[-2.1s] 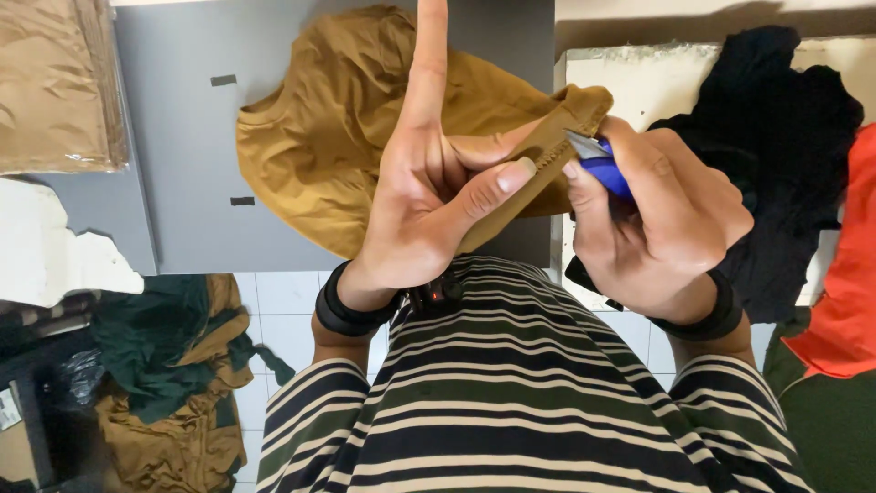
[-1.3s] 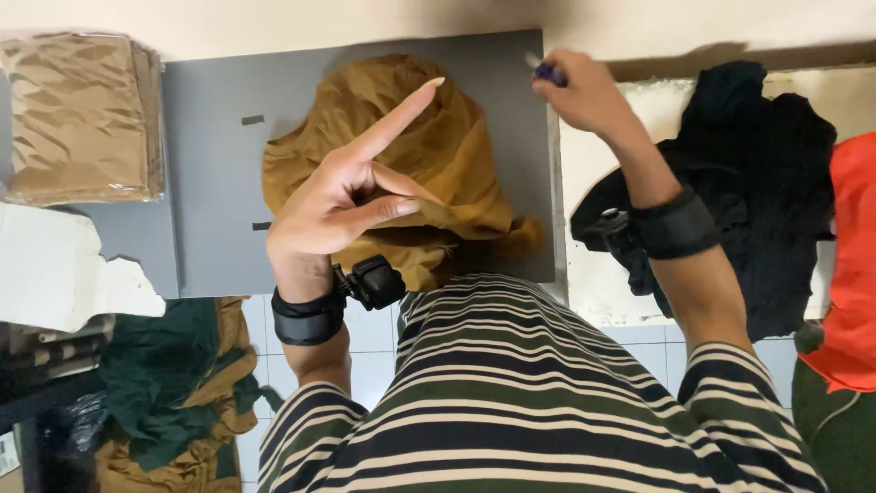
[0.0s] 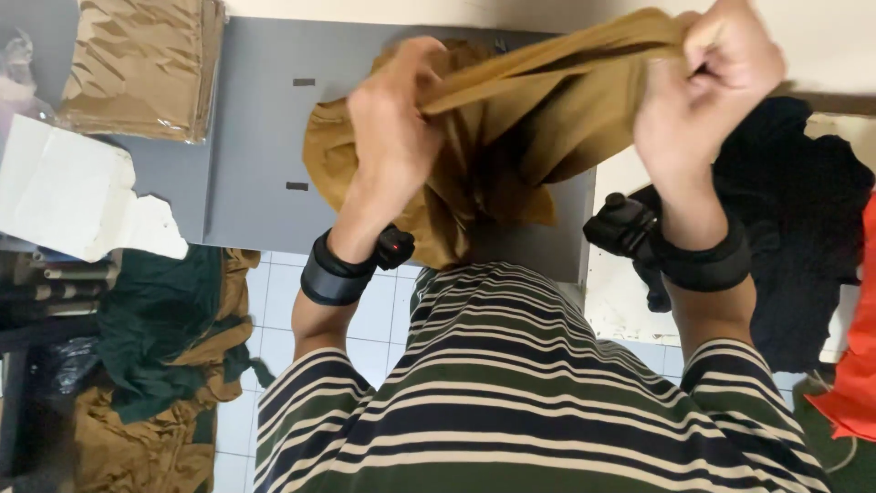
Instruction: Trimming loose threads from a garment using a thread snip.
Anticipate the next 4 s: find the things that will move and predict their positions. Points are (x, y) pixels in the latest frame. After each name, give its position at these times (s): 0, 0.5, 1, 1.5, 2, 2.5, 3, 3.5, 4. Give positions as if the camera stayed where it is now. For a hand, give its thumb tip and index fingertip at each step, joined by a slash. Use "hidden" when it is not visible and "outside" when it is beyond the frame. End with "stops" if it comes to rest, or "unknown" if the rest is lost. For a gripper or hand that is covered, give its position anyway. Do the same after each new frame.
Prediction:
mustard brown shirt: (479, 137) (428, 99) (446, 90) (451, 162) (481, 165) (551, 174) (527, 120) (487, 181) (491, 178)
left hand: (429, 110)/(426, 41) (148, 114)/(153, 105) (156, 79)/(113, 47) (443, 226)/(438, 217) (393, 143)/(389, 131) (413, 142)/(420, 146) (352, 70)/(294, 11) (389, 119)/(368, 124) (424, 122)/(407, 126)
right hand: (667, 61)/(694, 83) (714, 30)/(683, 27) unknown

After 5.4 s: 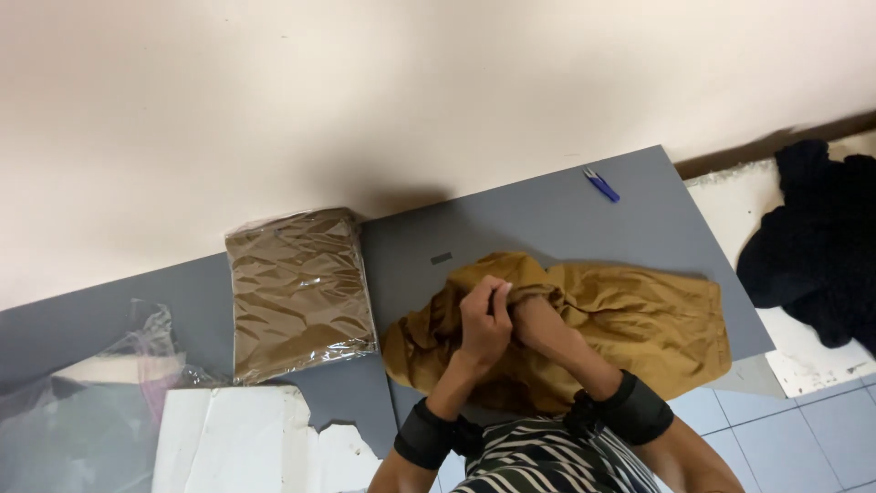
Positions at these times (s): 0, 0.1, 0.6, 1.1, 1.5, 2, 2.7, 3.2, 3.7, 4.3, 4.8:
mustard brown shirt: (561, 326) (553, 312) (570, 349) (552, 343) (549, 338) (575, 319) (570, 322) (574, 321) (580, 307) (576, 294) (561, 302)
left hand: (506, 283)/(505, 291) (520, 293)/(519, 300) (537, 290)/(522, 308) (490, 281)/(491, 294) (465, 308)/(460, 302) (502, 241)/(483, 256) (554, 260)/(544, 252) (521, 239)/(522, 224) (569, 261)/(558, 278) (544, 226)/(537, 223) (512, 230)/(521, 221)
right hand: (521, 318)/(521, 313) (528, 324)/(526, 318) (570, 329)/(560, 320) (571, 329)/(547, 320) (575, 305)/(566, 311) (604, 207)/(614, 207) (568, 252)/(572, 234) (580, 249)/(583, 249) (588, 233)/(589, 208) (595, 219)/(587, 210) (594, 211)/(583, 199)

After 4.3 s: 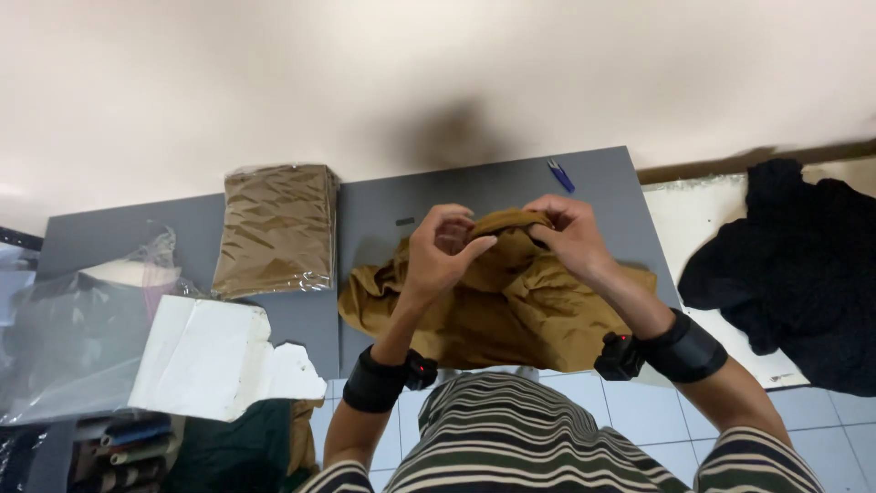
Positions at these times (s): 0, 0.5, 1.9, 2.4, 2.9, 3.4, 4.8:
mustard brown shirt: (500, 301) (492, 309) (491, 315) (494, 323) (493, 314) (496, 310) (484, 315)
left hand: (472, 230)/(468, 226) (455, 234)/(465, 226) (460, 237)/(462, 236) (497, 266)/(502, 256) (487, 284)/(474, 245) (434, 275)/(430, 270) (446, 227)/(461, 235)
right hand: (532, 233)/(525, 223) (534, 226)/(525, 212) (504, 259)/(497, 243) (495, 290)/(492, 279) (511, 269)/(498, 260) (557, 235)/(557, 221) (493, 281)/(493, 270)

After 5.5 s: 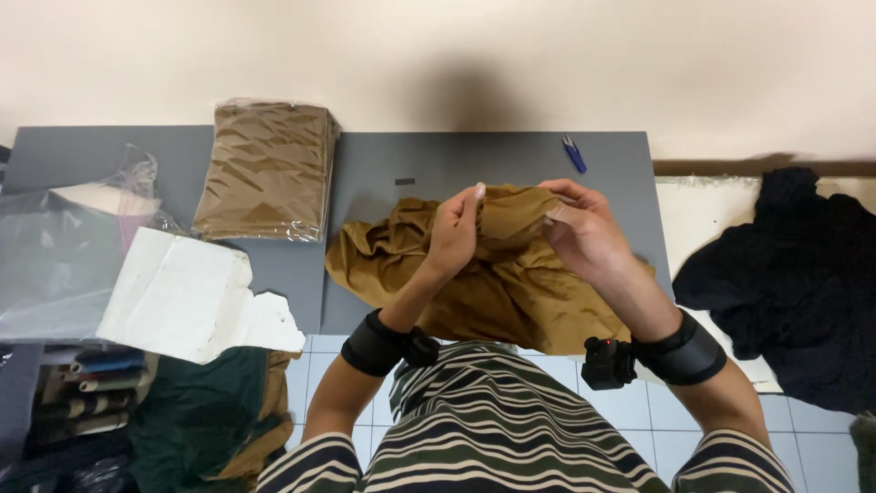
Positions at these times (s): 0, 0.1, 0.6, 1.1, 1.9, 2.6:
mustard brown shirt: (493, 274) (493, 276) (494, 272) (489, 278) (475, 277) (482, 281)
left hand: (476, 188)/(486, 210) (475, 181)/(479, 210) (509, 208)/(495, 182) (489, 191)/(479, 196) (482, 186)/(485, 205) (534, 252)/(528, 212)
right hand: (548, 204)/(541, 191) (544, 211)/(529, 205) (573, 184)/(535, 191) (530, 214)/(536, 180) (507, 249)/(511, 237) (544, 247)/(543, 223)

